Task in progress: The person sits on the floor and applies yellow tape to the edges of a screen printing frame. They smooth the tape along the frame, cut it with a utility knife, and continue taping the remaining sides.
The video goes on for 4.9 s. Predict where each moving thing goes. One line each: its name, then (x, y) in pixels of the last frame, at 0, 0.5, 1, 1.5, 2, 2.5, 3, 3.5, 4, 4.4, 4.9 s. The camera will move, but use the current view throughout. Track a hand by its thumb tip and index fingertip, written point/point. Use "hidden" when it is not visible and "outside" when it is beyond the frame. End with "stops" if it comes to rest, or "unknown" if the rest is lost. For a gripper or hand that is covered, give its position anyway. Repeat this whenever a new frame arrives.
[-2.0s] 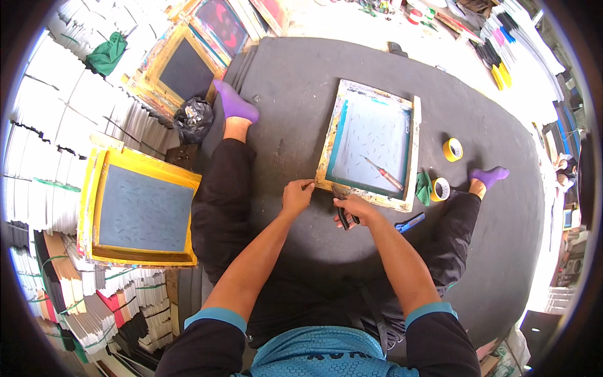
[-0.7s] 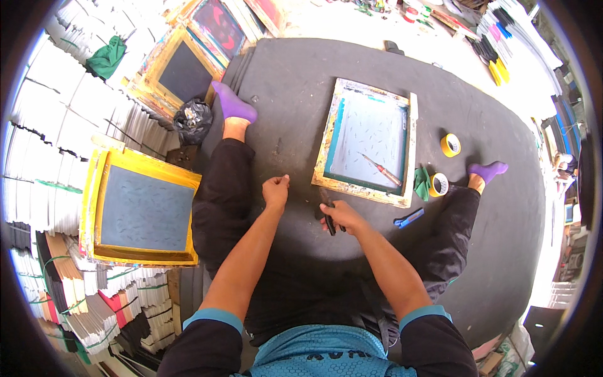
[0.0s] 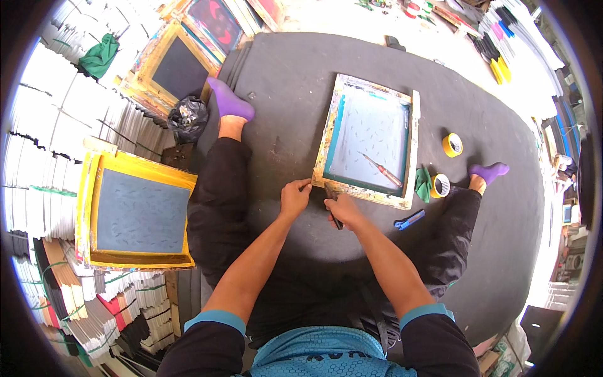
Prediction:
black-handled pliers: (334, 205) (320, 201) (335, 207) (335, 204) (331, 204) (325, 192) (334, 212) (349, 235) (321, 222) (320, 216) (320, 216)
left hand: (308, 184)/(307, 178) (311, 183)/(310, 187) (288, 176)/(287, 182) (287, 176)/(283, 179) (291, 175)/(289, 171) (304, 189)/(308, 178) (319, 185)/(320, 189) (320, 183)/(317, 185) (294, 206)/(290, 206) (286, 192)/(283, 192) (267, 173)/(266, 167)
right hand: (326, 200)/(330, 208) (318, 207)/(327, 208) (326, 198)/(330, 204) (326, 192)/(334, 195) (324, 194)/(327, 202) (324, 199)/(331, 203) (327, 210)/(335, 210) (331, 211)/(338, 206) (315, 222)/(328, 210) (300, 203)/(317, 187) (274, 206)/(282, 183)

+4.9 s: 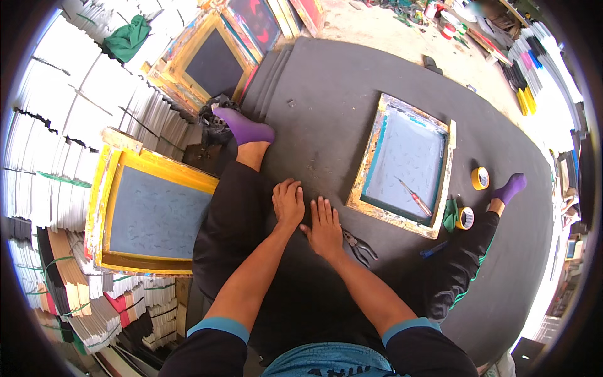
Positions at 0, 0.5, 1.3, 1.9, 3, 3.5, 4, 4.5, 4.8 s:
black plastic trash bag: (218, 120) (218, 120) (218, 120) (218, 120) (284, 114) (261, 146) (278, 163) (283, 160) (272, 150)
left hand: (299, 190)/(298, 184) (296, 194)/(295, 184) (312, 181)/(308, 166) (241, 135)/(237, 133) (257, 124)/(261, 119) (237, 168)/(237, 159) (261, 185)/(254, 174) (271, 181)/(261, 178) (259, 165)/(241, 156)
right hand: (303, 226)/(314, 203) (301, 212)/(310, 188) (311, 203)/(333, 183) (306, 181)/(321, 161) (319, 181)/(323, 164) (312, 181)/(323, 161) (314, 188)/(332, 169) (297, 181)/(312, 158) (303, 143)/(297, 131)

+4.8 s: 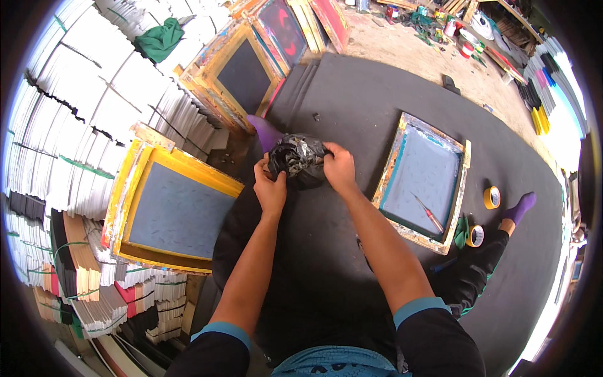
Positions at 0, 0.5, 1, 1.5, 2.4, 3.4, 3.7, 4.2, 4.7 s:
black plastic trash bag: (299, 160) (302, 161) (300, 159) (298, 155) (299, 155) (310, 160) (312, 158) (310, 159) (298, 157)
left hand: (287, 173)/(270, 163) (309, 176)/(308, 171) (297, 162)/(295, 161) (300, 185)/(298, 180) (326, 217)/(323, 205) (299, 178)/(294, 179) (305, 183)/(299, 185) (303, 181)/(299, 184) (298, 199)/(305, 201)
right hand: (330, 156)/(325, 144) (326, 152)/(322, 150) (343, 177)/(345, 165) (335, 207)/(338, 188) (337, 195)/(347, 185) (343, 174)/(342, 176) (311, 163)/(313, 159) (315, 170)/(311, 164) (329, 217)/(346, 201)

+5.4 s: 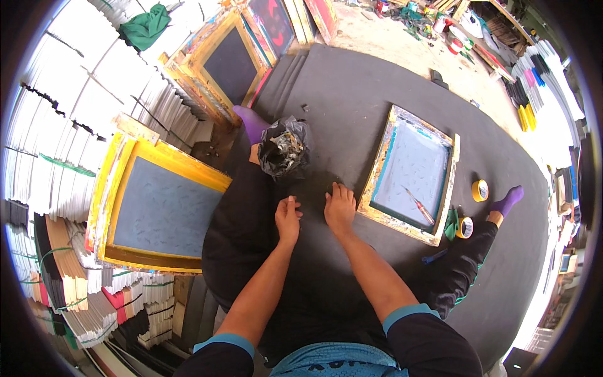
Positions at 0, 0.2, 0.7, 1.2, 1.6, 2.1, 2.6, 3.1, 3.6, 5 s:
paint-stained wooden screen frame with light blue mesh: (412, 173) (412, 173) (412, 173) (412, 173) (412, 173) (412, 173) (412, 173) (412, 173) (412, 173) (401, 187)
red-handled screwdriver: (419, 205) (419, 205) (419, 205) (419, 205) (419, 205) (419, 205) (419, 205) (419, 205) (419, 205) (414, 217)
left hand: (290, 196)/(296, 199) (290, 197)/(296, 200) (290, 197)/(296, 200) (277, 180)/(283, 184) (285, 167)/(284, 174) (279, 170)/(284, 178) (287, 195)/(296, 200) (285, 187)/(294, 195) (277, 165)/(280, 169) (351, 237)/(352, 225)
right hand: (325, 194)/(335, 182) (324, 189)/(333, 184) (327, 185)/(330, 184) (334, 168)/(339, 168) (286, 156)/(287, 150) (300, 158)/(301, 153) (329, 184)/(333, 182) (327, 181)/(332, 178) (291, 157)/(289, 149) (413, 242)/(420, 238)

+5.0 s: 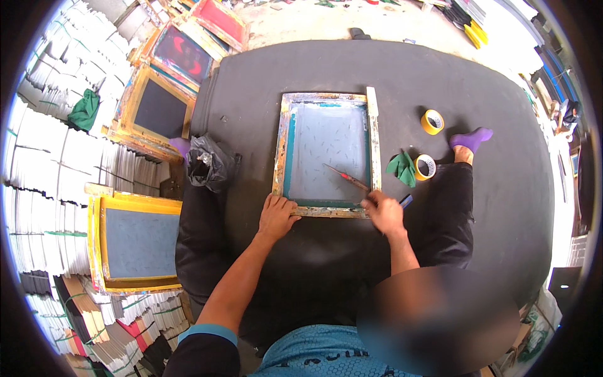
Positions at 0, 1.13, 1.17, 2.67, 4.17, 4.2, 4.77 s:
paint-stained wooden screen frame with light blue mesh: (327, 154) (324, 160) (325, 160) (325, 156) (344, 94) (344, 94) (319, 111)
red-handled screwdriver: (350, 178) (389, 183) stops
small green cloth: (401, 168) (400, 164) (401, 164) (290, 175) (380, 127) (379, 122) hidden
left hand: (299, 218)/(295, 206) (282, 193)/(268, 183) (282, 193)/(269, 182) (275, 187)/(274, 181) (268, 135)/(254, 128) (265, 133)/(251, 127) (226, 135)/(222, 138)
right hand: (365, 203)/(374, 197) (401, 170)/(406, 168) (402, 171)/(408, 165) (299, 187)/(295, 187) (382, 121)/(393, 122) (382, 118)/(392, 117) (408, 112)/(399, 105)

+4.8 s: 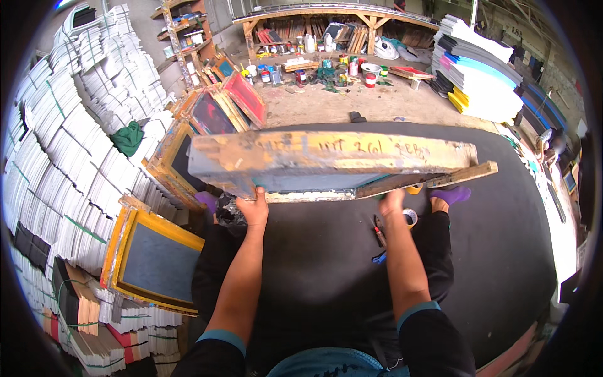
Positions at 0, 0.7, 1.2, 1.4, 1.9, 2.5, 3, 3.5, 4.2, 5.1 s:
paint-stained wooden screen frame with light blue mesh: (325, 176) (329, 185) (317, 230) (319, 235) stops
small green cloth: hidden hidden (375, 230) (376, 218) (346, 215) (326, 227) stops
left hand: (262, 184)/(257, 188) (282, 213)/(277, 216) (286, 252)/(276, 255) (288, 259)/(276, 258) (291, 258)/(273, 248) (290, 254)/(274, 242) (291, 254)/(274, 242) (291, 254)/(275, 242) (291, 254)/(274, 242) (296, 253)/(280, 245)
right hand: (391, 176)/(384, 172) (380, 210)/(374, 208) (378, 227)/(381, 229) (373, 215)/(378, 217) (343, 212)/(347, 208) (283, 213)/(284, 214) (283, 213)/(284, 217) (286, 212)/(288, 215) (284, 213)/(285, 215) (248, 210)/(248, 210)

